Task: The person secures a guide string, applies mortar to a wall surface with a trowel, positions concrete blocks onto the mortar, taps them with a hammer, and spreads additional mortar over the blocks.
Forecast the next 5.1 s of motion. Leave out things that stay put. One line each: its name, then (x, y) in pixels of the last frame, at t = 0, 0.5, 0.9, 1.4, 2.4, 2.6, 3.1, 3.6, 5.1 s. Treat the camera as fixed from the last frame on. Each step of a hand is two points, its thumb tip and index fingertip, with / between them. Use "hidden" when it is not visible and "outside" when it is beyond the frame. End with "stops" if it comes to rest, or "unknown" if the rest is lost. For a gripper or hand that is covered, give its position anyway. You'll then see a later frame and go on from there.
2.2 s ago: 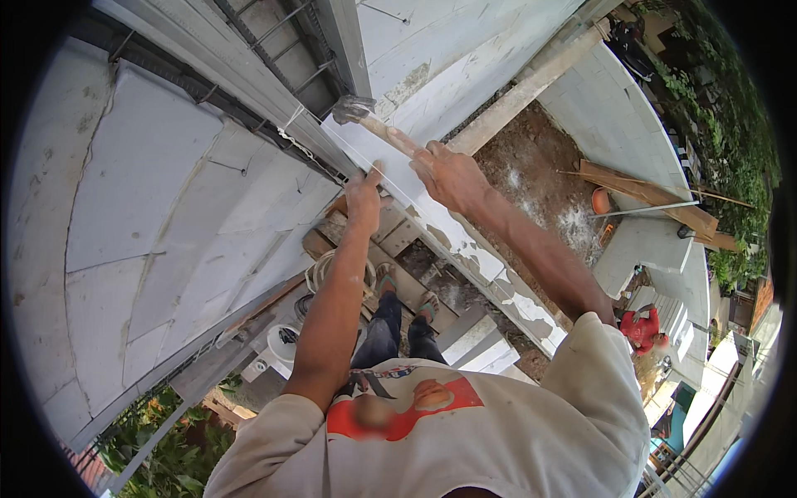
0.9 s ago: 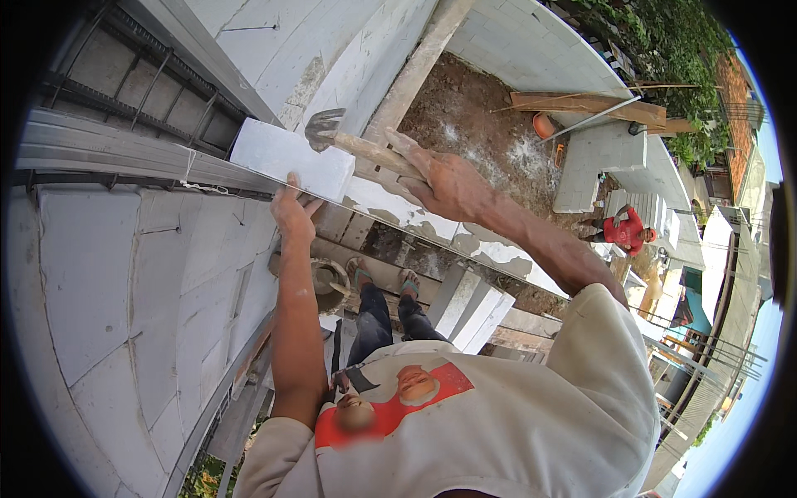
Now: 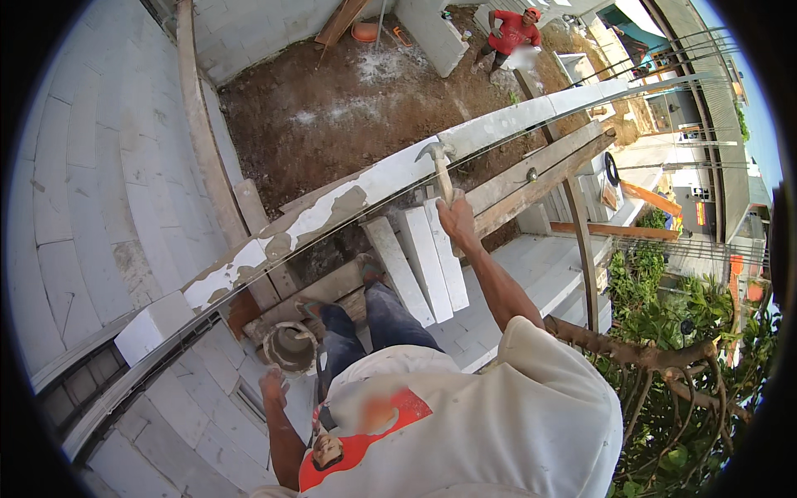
claw hammer with wooden handle: (443, 177) (489, 153) (484, 163) stops
mortar bucket: (290, 346) (290, 346) (290, 346) (290, 346) (279, 366) (273, 365) (258, 361) (290, 373) (274, 330)
trowel with wooden handle: hidden (300, 330) (300, 330) (292, 323) (309, 338) (311, 344) (271, 336) (219, 299) (289, 329)
left hand: (274, 367)/(273, 364) (351, 355)/(343, 355) (367, 339)/(356, 352) (317, 357)/(325, 349) (290, 388)/(286, 391) (284, 390)/(279, 393) (275, 392)/(269, 392) (300, 402)/(296, 402) (287, 341)/(284, 341)
right hand: (442, 202)/(456, 198) (483, 163)/(490, 165) (417, 253)/(435, 250) (303, 326)/(297, 322) (310, 338)/(307, 337) (312, 346)/(309, 339) (277, 357)/(283, 346) (215, 331)/(217, 327) (295, 331)/(297, 328)

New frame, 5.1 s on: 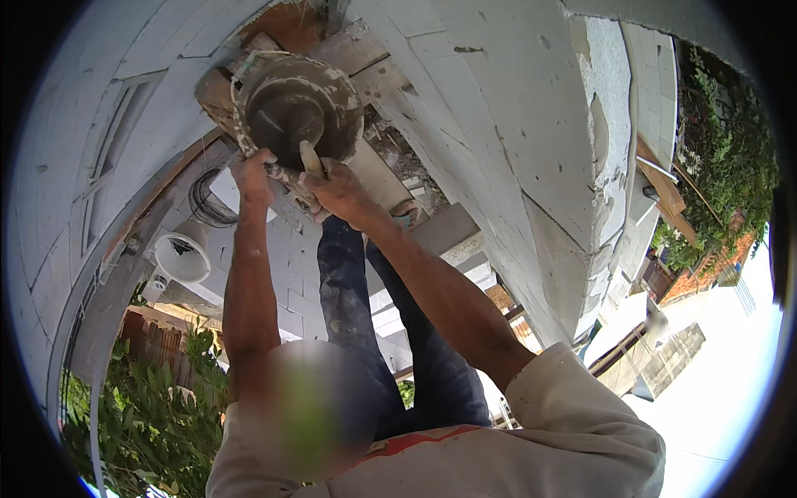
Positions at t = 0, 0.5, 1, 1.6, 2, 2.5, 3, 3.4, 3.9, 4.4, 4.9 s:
mortar bucket: (296, 115) (279, 142) stops
long white concrete block: (438, 234) (438, 234) (429, 254) (441, 259) (464, 271) (493, 301) (495, 293) (438, 276) (396, 303) (403, 264) (406, 250)
left hand: (286, 153)/(282, 145) (234, 190)/(235, 182) (330, 259)/(317, 243) (374, 264)/(366, 242) (424, 257)/(419, 244) (435, 247)/(467, 234) (518, 473)/(544, 417) (393, 348)/(391, 281) (390, 369)/(357, 323) (392, 330)/(349, 297) (390, 327)/(371, 292)
right hand: (335, 186)/(337, 184) (440, 277)/(447, 277) (415, 266)/(433, 275) (416, 283)/(443, 285) (434, 325)/(472, 316) (468, 378)/(513, 349) (478, 384)/(526, 341) (476, 362)/(512, 322) (443, 285)/(445, 245) (427, 227)/(415, 201) (367, 170)/(357, 155)

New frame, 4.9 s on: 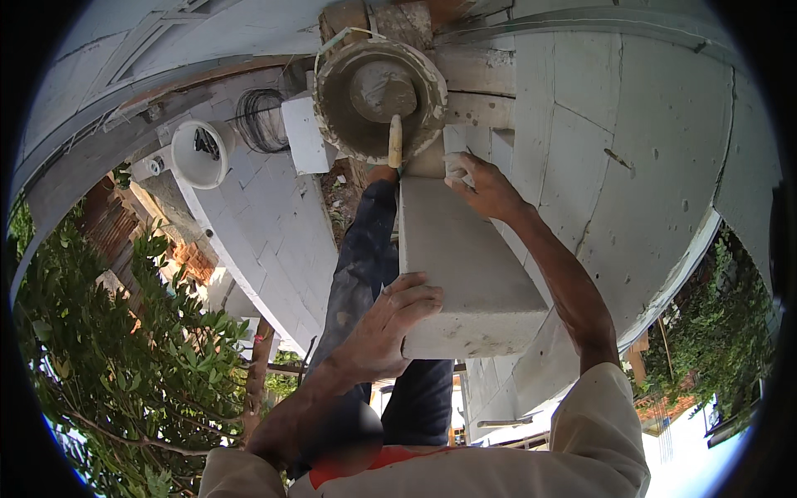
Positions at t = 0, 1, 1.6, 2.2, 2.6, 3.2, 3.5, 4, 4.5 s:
trowel with wooden handle: (396, 120) (464, 154) (541, 192) (499, 310) (500, 301) (510, 325) (485, 289) (469, 279) (521, 335)
long white concrete block: (461, 274) (471, 273) (482, 307) (537, 281) (535, 282) (445, 273) (439, 268) (433, 274) (452, 300)
left hand: (424, 342)/(437, 304) (424, 325)/(447, 280) (440, 329)/(443, 281) (489, 315)/(493, 254) (493, 319)/(493, 256) (390, 324)/(388, 269) (384, 323)/(376, 268) (388, 326)/(381, 279) (410, 338)/(405, 297)
right hand: (457, 180)/(453, 160) (487, 190)/(482, 164) (547, 244)/(560, 229) (485, 359)/(504, 350) (493, 355)/(505, 347) (504, 366)/(502, 342) (474, 328)/(482, 312) (462, 318)/(480, 304) (513, 364)/(528, 341)

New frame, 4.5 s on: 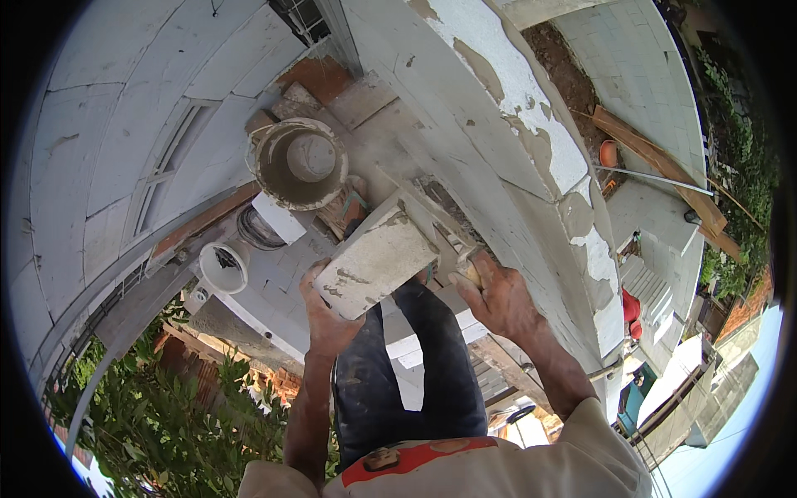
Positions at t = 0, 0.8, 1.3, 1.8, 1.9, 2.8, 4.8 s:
trowel with wooden handle: (461, 253) (331, 160) stops
long white concrete block: (377, 255) (363, 237) (355, 280) (338, 277) (337, 274) (521, 250) (589, 163)
left hand: (367, 304)/(326, 264) (377, 309)/(338, 275) (323, 327)/(290, 278) (319, 299)/(284, 263) (332, 295)/(303, 264) (475, 322)/(462, 286) (389, 162)/(389, 154)
right hand: (458, 280)/(471, 253) (379, 173)/(376, 167) (414, 257)/(377, 210) (392, 259)/(384, 221) (388, 260)/(385, 223) (554, 403)/(626, 339) (630, 356)/(683, 296)

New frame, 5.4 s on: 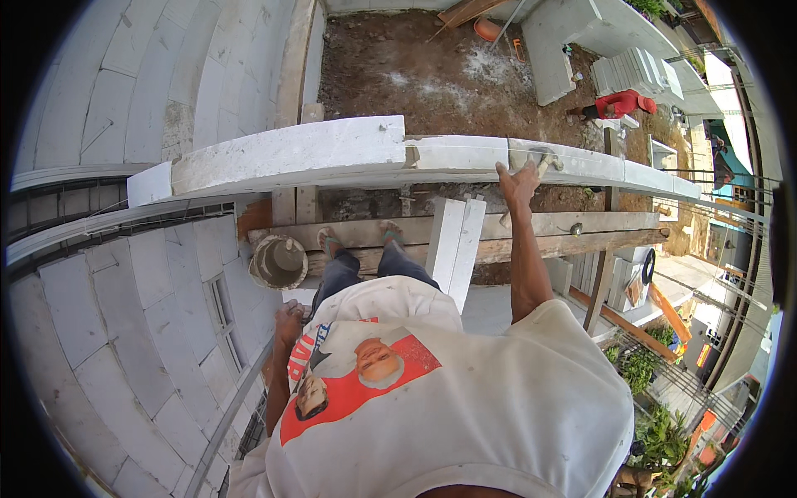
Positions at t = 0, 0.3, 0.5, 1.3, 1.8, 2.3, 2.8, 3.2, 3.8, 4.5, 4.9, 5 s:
claw hammer with wooden handle: (527, 178) (530, 181) (543, 175) (438, 178) (434, 184) (441, 180) (413, 177) (297, 161) (325, 181) (307, 165) (278, 146) (272, 144)
left hand: (300, 306)/(291, 296) (281, 273)/(273, 259) (288, 205)/(280, 173) (320, 171)/(336, 118) (321, 171)/(336, 119) (324, 162)/(336, 117) (221, 167)/(218, 139) (189, 179)/(185, 142) (190, 182)/(179, 140) (186, 182)/(155, 149) (172, 198)/(147, 190) (193, 228)/(182, 229)
right hand: (496, 166)/(527, 154) (512, 191)/(523, 196) (528, 186)/(535, 190) (430, 183)/(436, 169) (433, 189)/(437, 171) (432, 187)/(432, 171) (393, 218)/(414, 179) (292, 197)/(272, 160) (311, 200)/(290, 167) (283, 195)/(274, 153) (279, 162)/(265, 140) (284, 147)/(269, 131)

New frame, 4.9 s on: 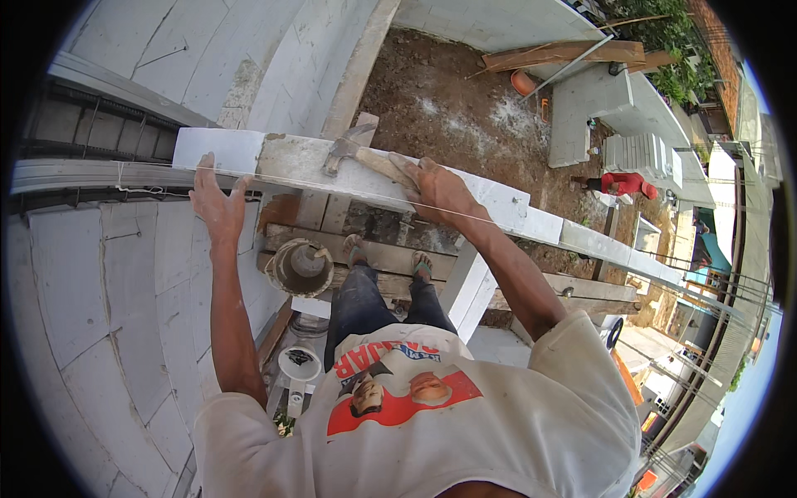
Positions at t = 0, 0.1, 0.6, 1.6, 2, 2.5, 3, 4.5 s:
claw hammer with wooden handle: (377, 163) (369, 158) (376, 152) (468, 177) (501, 202) stops
mortar bucket: (303, 266) (303, 266) (303, 266) (303, 266) (303, 266) (292, 269) (283, 283) (239, 291)
trowel with wooden handle: (316, 254) (316, 254) (316, 254) (316, 254) (316, 254) (307, 253) (310, 261) (204, 144)
left hand: (245, 180)/(213, 159) (260, 224)/(243, 220) (373, 328)/(386, 332) (358, 320)/(358, 316) (362, 312)/(359, 311) (304, 295)/(310, 293) (304, 291)/(299, 291) (244, 309)/(241, 311)
right hand: (413, 193)/(399, 162) (421, 178)/(407, 155) (438, 294)/(452, 293) (471, 190)/(468, 171) (404, 278)/(398, 274) (316, 254)/(312, 250) (324, 259)/(323, 254) (223, 169)/(234, 158)

